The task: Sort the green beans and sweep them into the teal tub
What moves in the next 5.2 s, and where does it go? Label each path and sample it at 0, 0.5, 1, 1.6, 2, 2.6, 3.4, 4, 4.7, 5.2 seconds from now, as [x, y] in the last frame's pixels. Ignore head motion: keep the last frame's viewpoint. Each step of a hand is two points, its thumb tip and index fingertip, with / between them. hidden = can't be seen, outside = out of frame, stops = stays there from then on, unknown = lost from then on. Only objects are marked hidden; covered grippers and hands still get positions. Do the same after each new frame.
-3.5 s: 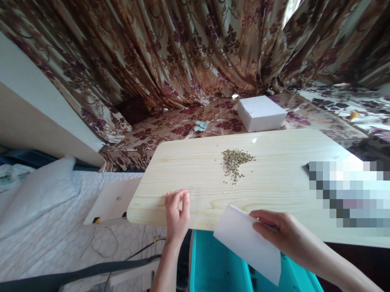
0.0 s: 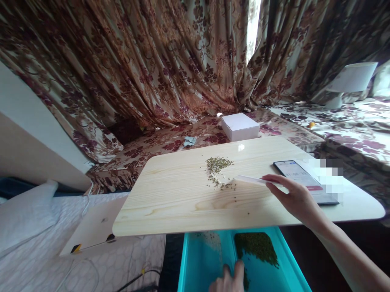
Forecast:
white paper card: [251, 181] [257, 182] [257, 187] [256, 192] [265, 216] [252, 185] [251, 187] [251, 190] [261, 185] [253, 184]
teal divided tub: hidden hidden [225, 271] [227, 272] [228, 273] [229, 261] [233, 266] stops
right hand: [266, 181]/[261, 178] [266, 185]/[261, 181] [270, 190]/[263, 186] [272, 194]/[264, 193] [281, 217]/[270, 215] [263, 186]/[258, 180] [261, 185]/[258, 180] [260, 186]/[258, 182] [273, 184]/[271, 179] [264, 180]/[261, 178]

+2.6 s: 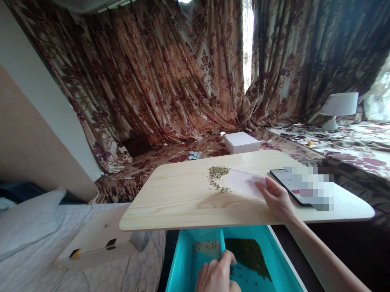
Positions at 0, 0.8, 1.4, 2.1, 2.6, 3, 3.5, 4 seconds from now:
white paper card: [246, 183] [246, 186] [246, 188] [255, 185] [248, 184] [248, 186] [267, 199] [250, 195]
teal divided tub: [228, 264] [232, 267] [233, 270] [234, 270] [233, 271] [233, 272] [233, 273] [221, 270]
left hand: [225, 291]/[233, 266] outside/[236, 268] outside/[238, 270] outside/[237, 271] outside/[237, 270] outside/[238, 270] outside/[239, 273] outside/[225, 269]
right hand: [254, 181]/[251, 180] [253, 183]/[252, 181] [253, 183]/[252, 182] [264, 183]/[263, 180] [256, 180]/[254, 179] [256, 182]/[254, 180] [276, 195]/[278, 193] [257, 191]/[260, 189]

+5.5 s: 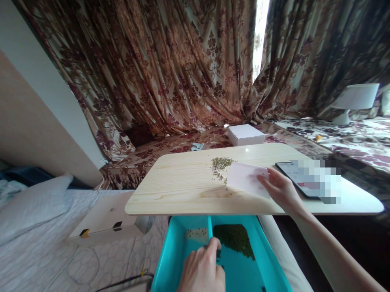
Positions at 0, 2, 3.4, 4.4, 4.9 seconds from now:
white paper card: [249, 179] [247, 174] [253, 177] [253, 182] [258, 185]
teal divided tub: [217, 255] [231, 252] [228, 256] stops
left hand: [212, 268]/[220, 249] [225, 277]/[236, 258] [223, 274]/[232, 254] stops
right hand: [254, 174]/[254, 172] [255, 170]/[256, 170] [261, 173]/[260, 172] [260, 176]/[258, 174] [264, 179]/[265, 178]

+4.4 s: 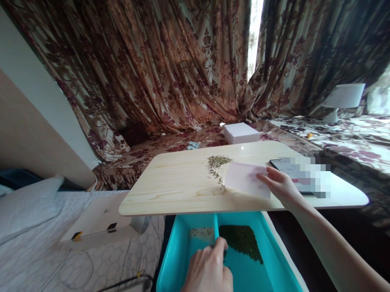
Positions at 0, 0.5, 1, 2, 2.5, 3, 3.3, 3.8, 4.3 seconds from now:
white paper card: [248, 179] [253, 183] [249, 185] [244, 181] [250, 180] [247, 183] [246, 183] [250, 191] [249, 187]
right hand: [254, 173]/[252, 171] [258, 176]/[259, 175] [254, 177]/[255, 178] [246, 175]/[249, 177] [253, 174]/[256, 174] [251, 176]/[253, 177] [252, 177]/[254, 177] [257, 186]/[259, 185] [257, 182]/[258, 181]

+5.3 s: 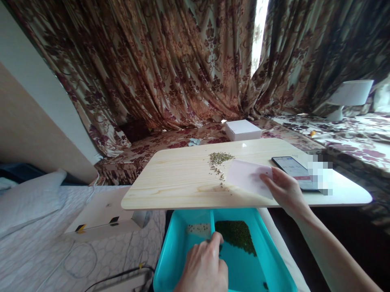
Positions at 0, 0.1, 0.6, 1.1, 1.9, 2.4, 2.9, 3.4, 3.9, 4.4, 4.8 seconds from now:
white paper card: [250, 178] [250, 179] [246, 176] [248, 177] [254, 188] [242, 180] [236, 193] [259, 178] [249, 170] [254, 171] [244, 184]
teal divided tub: [219, 251] [219, 251] [219, 250] [218, 249] [214, 249] [210, 247] [208, 247] [215, 248] [219, 248] [235, 249] [242, 251]
left hand: [214, 262]/[223, 244] [215, 262]/[222, 244] [215, 262]/[223, 244] [214, 262]/[222, 243] [210, 259]/[218, 241] [205, 255]/[213, 238] [203, 254]/[211, 237] [211, 260]/[219, 242] [214, 261]/[223, 244] [231, 261]/[237, 247] [241, 261]/[244, 247]
right hand: [256, 173]/[258, 173] [255, 174]/[257, 174] [252, 171]/[252, 172] [257, 172]/[258, 172] [263, 181]/[264, 181] [249, 175]/[250, 175] [244, 184]/[246, 188] [268, 173]/[269, 174] [256, 165]/[258, 165] [261, 167]/[262, 167] [249, 178]/[252, 182]

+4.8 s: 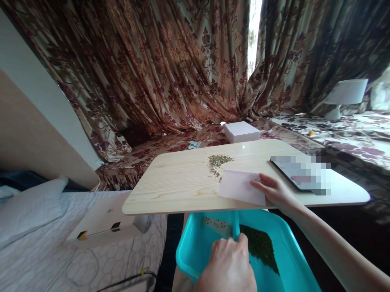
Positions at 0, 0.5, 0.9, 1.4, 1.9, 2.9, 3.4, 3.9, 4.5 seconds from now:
white paper card: [243, 187] [251, 172] [239, 171] [242, 174] [240, 174] [234, 175] [234, 176] [233, 177] [229, 177]
teal divided tub: [243, 254] [219, 251] [212, 251] [212, 251] [212, 252] [211, 251] [210, 251] [208, 251] [205, 251]
left hand: [241, 263]/[244, 249] [214, 263]/[222, 247] [207, 260]/[215, 244] [206, 259]/[215, 244] [206, 259]/[215, 244] [205, 258]/[215, 243] [204, 257]/[213, 241] [203, 256]/[212, 241] [201, 254]/[210, 240]
right hand: [247, 180]/[250, 184] [257, 167]/[260, 168] [243, 165]/[246, 167] [247, 169]/[251, 172] [245, 168]/[249, 172] [238, 169]/[241, 171] [239, 170]/[241, 173] [238, 172]/[241, 174] [234, 172]/[236, 174]

